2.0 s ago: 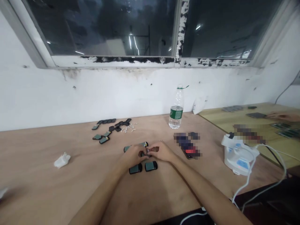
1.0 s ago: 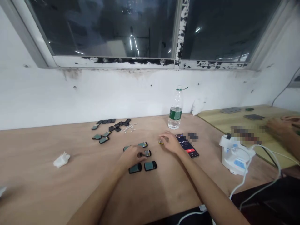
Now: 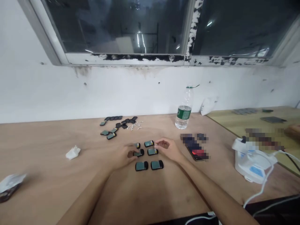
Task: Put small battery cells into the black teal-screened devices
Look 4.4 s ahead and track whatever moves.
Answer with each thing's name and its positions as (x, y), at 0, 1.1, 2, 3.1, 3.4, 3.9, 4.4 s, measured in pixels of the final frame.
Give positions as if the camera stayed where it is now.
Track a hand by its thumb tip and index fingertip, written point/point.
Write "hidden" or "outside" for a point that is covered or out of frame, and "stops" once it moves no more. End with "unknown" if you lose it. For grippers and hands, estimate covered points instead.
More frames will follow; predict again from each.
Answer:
black teal-screened device: (138, 153) (146, 151) (139, 153) stops
black teal-screened device: (142, 166) (142, 166) (142, 166) (143, 165) (144, 161) (145, 156) (136, 163)
left hand: (137, 157)/(139, 154) (143, 155)/(145, 154) (137, 156)/(138, 156) (142, 170)/(141, 168) (144, 163)/(145, 164) (144, 159)/(144, 160) (135, 166)/(133, 165)
right hand: (155, 146)/(155, 144) (150, 150)/(153, 149) (166, 140)/(163, 138) (148, 156)/(148, 156) (146, 154)/(148, 155) (147, 162)/(147, 156) (169, 139)/(167, 139)

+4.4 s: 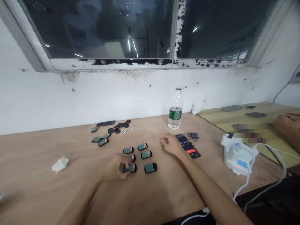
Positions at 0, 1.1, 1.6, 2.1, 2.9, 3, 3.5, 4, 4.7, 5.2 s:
black teal-screened device: (150, 167) (144, 164) (139, 161) (140, 159) (149, 165) stops
small battery cell: (162, 143) (162, 143) (162, 143) (162, 143) (162, 143) (162, 143) (162, 143) (162, 143) (153, 163) hidden
left hand: (129, 172)/(126, 171) (143, 166)/(145, 164) (140, 162)/(141, 161) (140, 161)/(140, 161) (133, 173)/(133, 169) (133, 174)/(133, 170) (137, 172)/(138, 163) (136, 163)/(139, 158) (147, 170)/(150, 165) (149, 169)/(150, 168)
right hand: (163, 141)/(161, 141) (147, 161)/(151, 159) (144, 168)/(143, 155) (145, 162)/(144, 154) (153, 160)/(151, 154) (155, 153)/(153, 151) (152, 176)/(148, 163) (155, 150)/(157, 151) (155, 149)/(157, 152) (156, 167)/(155, 164)

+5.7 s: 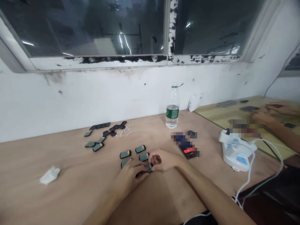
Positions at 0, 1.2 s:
right hand: (153, 173)/(151, 165) (160, 143)/(161, 145)

